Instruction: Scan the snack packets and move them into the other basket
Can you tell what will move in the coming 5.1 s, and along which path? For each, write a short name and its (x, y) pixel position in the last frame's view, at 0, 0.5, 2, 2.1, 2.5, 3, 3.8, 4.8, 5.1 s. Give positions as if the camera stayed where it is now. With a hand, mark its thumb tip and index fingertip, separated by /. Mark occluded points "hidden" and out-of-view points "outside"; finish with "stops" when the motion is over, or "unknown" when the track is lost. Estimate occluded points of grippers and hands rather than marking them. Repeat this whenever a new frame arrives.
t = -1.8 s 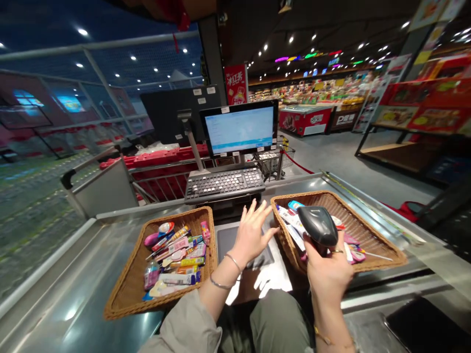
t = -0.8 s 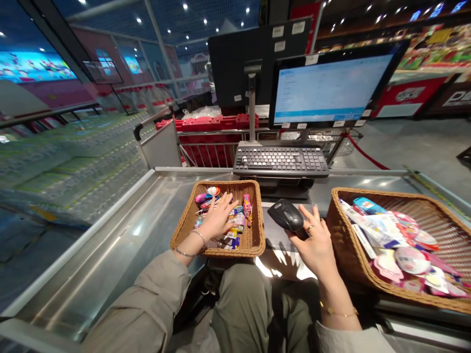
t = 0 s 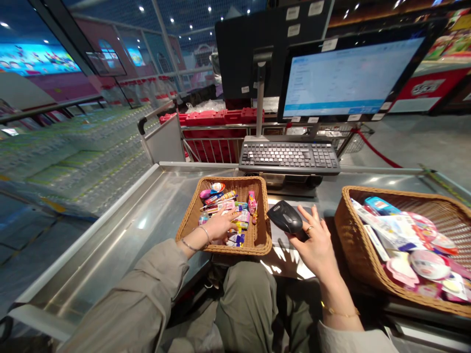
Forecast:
black handheld barcode scanner: (286, 218) (287, 218) (289, 219) (289, 218) (290, 219) (291, 219) (295, 218) stops
white snack stick with blue end: hidden hidden hidden hidden (239, 205) (251, 197) (266, 191) (271, 190) (271, 190)
left hand: (226, 237)/(237, 231) (223, 229)/(227, 230) unknown
right hand: (291, 233)/(289, 224) (291, 233)/(289, 225) (294, 234)/(291, 224) (294, 235)/(292, 223) (295, 234)/(293, 224) (296, 235)/(294, 224) (301, 236)/(300, 223) stops

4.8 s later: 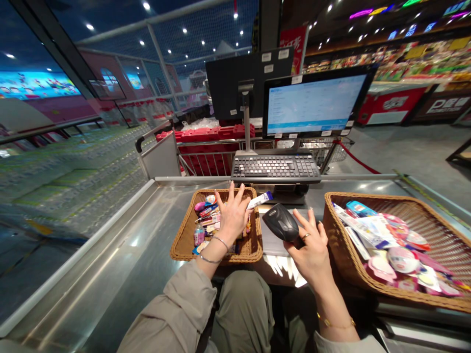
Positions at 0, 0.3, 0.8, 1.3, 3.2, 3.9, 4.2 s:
black handheld barcode scanner: (281, 223) (281, 223) (282, 222) (281, 224) (419, 235) (364, 219) (351, 215)
white snack stick with blue end: (260, 199) (260, 199) (260, 199) (261, 198) (366, 208) hidden hidden
left hand: (249, 208)/(251, 201) (250, 208)/(252, 200) (251, 209)/(253, 201) (252, 208)/(253, 199) (347, 206)/(357, 200) (323, 211)/(325, 187) (279, 207)/(279, 188)
right hand: (288, 239)/(286, 228) (288, 238)/(285, 228) (289, 238)/(286, 227) (288, 240)/(286, 228) (396, 242)/(447, 242) unknown

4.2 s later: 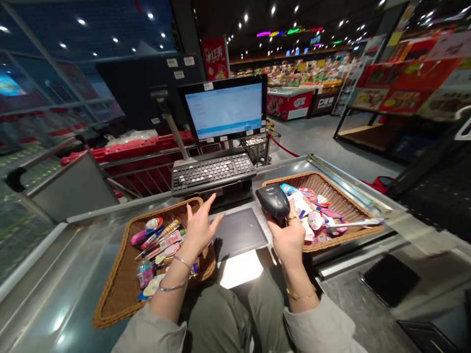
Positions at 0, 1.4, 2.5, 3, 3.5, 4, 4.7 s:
black handheld barcode scanner: (274, 202) (215, 225) (218, 224) (220, 224) (221, 224) (221, 223) (229, 219)
flat pink and dark red snack packet: hidden (176, 248) (176, 248) (180, 254) (178, 254) (166, 242) (192, 213)
left hand: (220, 214)/(216, 195) (171, 248)/(170, 241) (166, 247)/(159, 245) (173, 256)/(174, 253) (168, 255)/(172, 254) (165, 243)/(167, 230) (185, 223)/(185, 210)
right hand: (270, 215)/(281, 198) (220, 238)/(216, 226) (223, 237)/(219, 223) (224, 237)/(221, 223) (225, 237)/(221, 222) (227, 236)/(222, 222) (235, 233)/(232, 221)

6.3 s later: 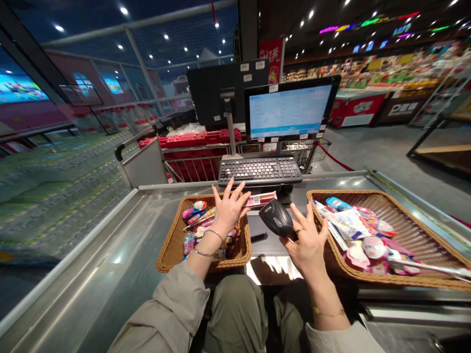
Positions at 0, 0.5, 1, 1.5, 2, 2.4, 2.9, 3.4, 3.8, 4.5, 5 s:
black handheld barcode scanner: (277, 219) (277, 219) (276, 219) (279, 219) (290, 216) (304, 214) (332, 215) (362, 219) (386, 228) (380, 220) (295, 209)
flat pink and dark red snack packet: (261, 199) (261, 199) (262, 199) (262, 197) (273, 194) (282, 193) (303, 191) (326, 194) (339, 197) (360, 212) (376, 223)
left hand: (247, 208)/(251, 194) (248, 208)/(251, 194) (248, 208)/(250, 194) (249, 207)/(251, 193) (261, 205)/(261, 191) (272, 203)/(270, 188) (296, 202)/(292, 186) (317, 203)/(318, 189) (330, 200)/(335, 189) (325, 202)/(322, 180) (241, 215)/(237, 197)
right hand: (283, 230)/(284, 222) (285, 231)/(284, 223) (284, 232)/(283, 223) (285, 230)/(285, 222) (294, 229)/(295, 219) (305, 228)/(309, 218) (326, 227)/(334, 224) (350, 228)/(360, 227) (368, 234)/(380, 235) (363, 227)/(387, 224) (295, 222)/(297, 221)

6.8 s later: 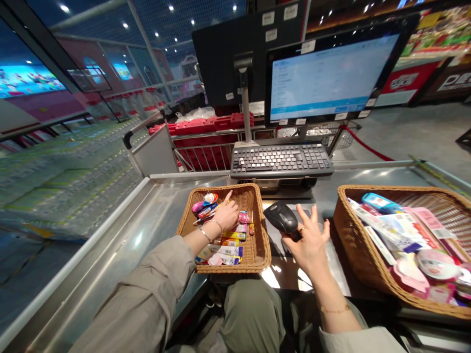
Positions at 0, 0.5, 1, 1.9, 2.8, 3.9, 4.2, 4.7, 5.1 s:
black handheld barcode scanner: (282, 219) (283, 220) (285, 219) (287, 220) (298, 217) stops
pink bottle-shaped candy pack: (242, 217) (241, 218) (242, 218) (231, 208) (256, 191) (281, 191) stops
left hand: (239, 216)/(236, 215) (235, 217)/(231, 217) (233, 216)/(233, 219) (222, 208)/(226, 206) (244, 199)/(244, 189) (267, 199)/(267, 188) stops
right hand: (286, 232)/(287, 229) (288, 233)/(288, 229) (291, 235)/(290, 230) (293, 235)/(292, 231) (303, 235)/(303, 229) stops

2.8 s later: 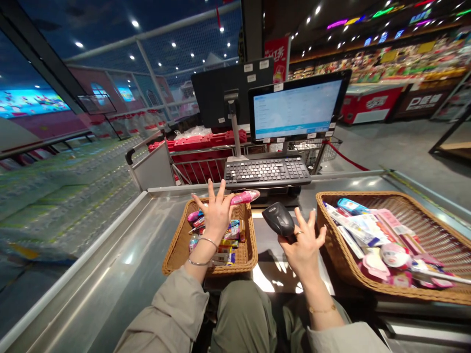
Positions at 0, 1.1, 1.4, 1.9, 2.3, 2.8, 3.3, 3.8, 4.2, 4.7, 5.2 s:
black handheld barcode scanner: (279, 220) (279, 220) (278, 220) (278, 220) (278, 220) (277, 219) (277, 219) (277, 219) (278, 219) (286, 217) (312, 215)
pink bottle-shaped candy pack: (244, 198) (265, 198) (265, 198) (266, 198) (267, 198) (267, 198) (267, 198) (268, 197) (268, 196) (272, 195) (287, 194)
left hand: (234, 205)/(234, 197) (254, 205)/(254, 196) stops

